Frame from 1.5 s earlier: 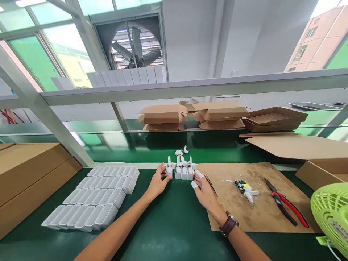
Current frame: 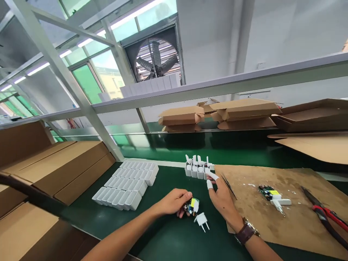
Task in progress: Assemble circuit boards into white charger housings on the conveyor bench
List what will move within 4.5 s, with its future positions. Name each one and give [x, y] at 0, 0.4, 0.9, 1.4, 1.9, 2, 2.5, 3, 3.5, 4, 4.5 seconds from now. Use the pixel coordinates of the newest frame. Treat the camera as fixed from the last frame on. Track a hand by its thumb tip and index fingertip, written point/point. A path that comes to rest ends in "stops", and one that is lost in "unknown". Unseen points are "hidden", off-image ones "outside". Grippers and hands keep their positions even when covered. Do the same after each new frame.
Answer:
circuit board with white plug: [192, 207] [189, 215] [196, 202] [195, 197] [192, 184] [189, 183] [187, 186] [186, 186] [187, 187] [187, 188] [185, 189]
white charger housing: [150, 178] [151, 175] [179, 188] [181, 187] [182, 187] [183, 188] [182, 188] [183, 189] [183, 189] [185, 191] [186, 192]
left hand: [193, 189]/[189, 200] [154, 177]/[153, 176] [171, 185]/[175, 185] [184, 197]/[179, 174] [182, 196]/[179, 175] [183, 196]/[179, 175] [182, 195]/[178, 174] [182, 196]/[179, 174] [184, 195]/[180, 174] [188, 200]/[184, 176] [183, 194]/[183, 176]
right hand: [210, 182]/[205, 174] [190, 201]/[189, 191] [201, 207]/[189, 193] [205, 204]/[196, 188] [203, 193]/[196, 179] [201, 193]/[195, 178] [198, 198]/[191, 183] [199, 198]/[190, 182] [198, 197]/[191, 183] [198, 199]/[188, 184] [195, 198]/[186, 188]

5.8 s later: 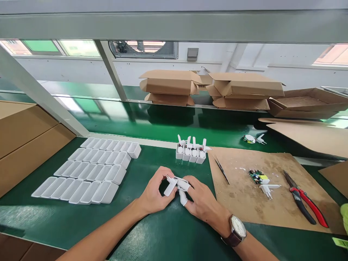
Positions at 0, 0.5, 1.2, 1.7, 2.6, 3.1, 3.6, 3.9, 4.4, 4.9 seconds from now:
white charger with loose plug cap: [179, 152] [179, 152] [179, 152] [179, 152] [176, 136] [157, 133] stops
row of white chargers: [194, 155] [194, 155] [194, 155] [194, 155] [189, 138] [170, 134] stops
circuit board with white plug: [180, 184] [180, 185] [174, 172] [171, 165] hidden hidden hidden hidden hidden hidden
white charger housing: [181, 186] [179, 187] [169, 197] [167, 175] [169, 134] [154, 132] stops
circuit board with white plug: [250, 138] [250, 138] [250, 138] [250, 138] [250, 138] [208, 132] [183, 181] [193, 185] [198, 184] [197, 170]
white charger housing: [135, 150] [135, 150] [135, 150] [135, 150] [135, 150] [135, 150] [135, 150] [133, 146] [174, 164] [167, 163]
left hand: [173, 186]/[173, 177] [174, 186]/[173, 178] [182, 196]/[179, 175] [169, 172]/[164, 155] [171, 137]/[169, 129] [171, 136]/[164, 125] [168, 149]/[166, 137] [141, 148]/[136, 148] [174, 171]/[170, 173] [162, 166]/[170, 165]
right hand: [185, 190]/[178, 185] [185, 190]/[179, 182] [184, 184]/[177, 181] [191, 178]/[186, 171] [191, 144]/[193, 134] [211, 138]/[207, 134] [194, 160]/[192, 165] [193, 171]/[191, 160] [195, 177]/[190, 161] [201, 174]/[197, 159]

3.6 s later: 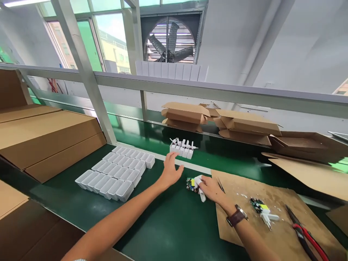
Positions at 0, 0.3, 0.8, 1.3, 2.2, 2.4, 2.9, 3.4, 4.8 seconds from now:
circuit board with white plug: [192, 184] [202, 190] [207, 188] [206, 172] [197, 173] [196, 174] [196, 173] [197, 173] [194, 174]
white charger housing: [150, 161] [150, 157] [181, 181] [175, 178] [181, 187] [181, 187] [181, 189] [182, 189] [190, 194]
left hand: [179, 164]/[178, 154] [159, 159]/[154, 159] [182, 185]/[178, 185] [172, 177]/[179, 178] [183, 192]/[185, 172] [183, 191]/[186, 172] [182, 191]/[187, 174] [183, 191]/[187, 174] [186, 196]/[189, 176]
right hand: [200, 178]/[197, 183] [198, 189]/[197, 178] [199, 195]/[196, 179] [205, 192]/[202, 177] [198, 200]/[196, 185] [198, 201]/[196, 185] [197, 201]/[196, 184] [197, 200]/[196, 183] [199, 195]/[194, 185]

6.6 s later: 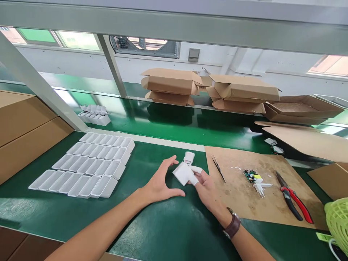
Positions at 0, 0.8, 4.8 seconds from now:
left hand: [183, 188]/[176, 159] [179, 180]/[178, 159] unknown

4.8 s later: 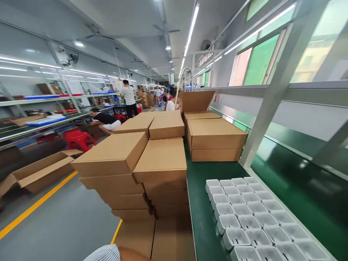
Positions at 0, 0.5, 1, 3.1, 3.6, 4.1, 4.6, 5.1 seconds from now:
white charger housing: [243, 249] [243, 249] [243, 249] [243, 249] [243, 249] [243, 249] outside outside

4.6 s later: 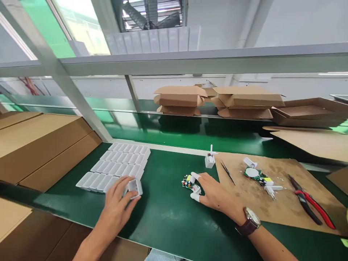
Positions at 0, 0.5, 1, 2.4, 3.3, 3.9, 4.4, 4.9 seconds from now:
circuit board with white plug: [189, 182] [195, 184] [196, 185] [191, 173] [194, 174] [194, 173] [193, 173] [191, 178]
white charger housing: [135, 188] [181, 169] [178, 176] [184, 174] [184, 176] [184, 176] [184, 177] [190, 180]
left hand: [135, 193]/[137, 194] [183, 174]/[184, 168] [180, 180]/[178, 161] [185, 180]/[183, 160] [184, 180]/[186, 163] [186, 180]/[185, 164] [185, 180]/[186, 164] [188, 186]/[189, 166]
right hand: [197, 191]/[193, 183] [201, 192]/[199, 173] [204, 196]/[198, 179] [203, 181]/[195, 168] [205, 184]/[197, 168] [204, 183]/[198, 166] [203, 183]/[197, 167] [199, 183]/[196, 170]

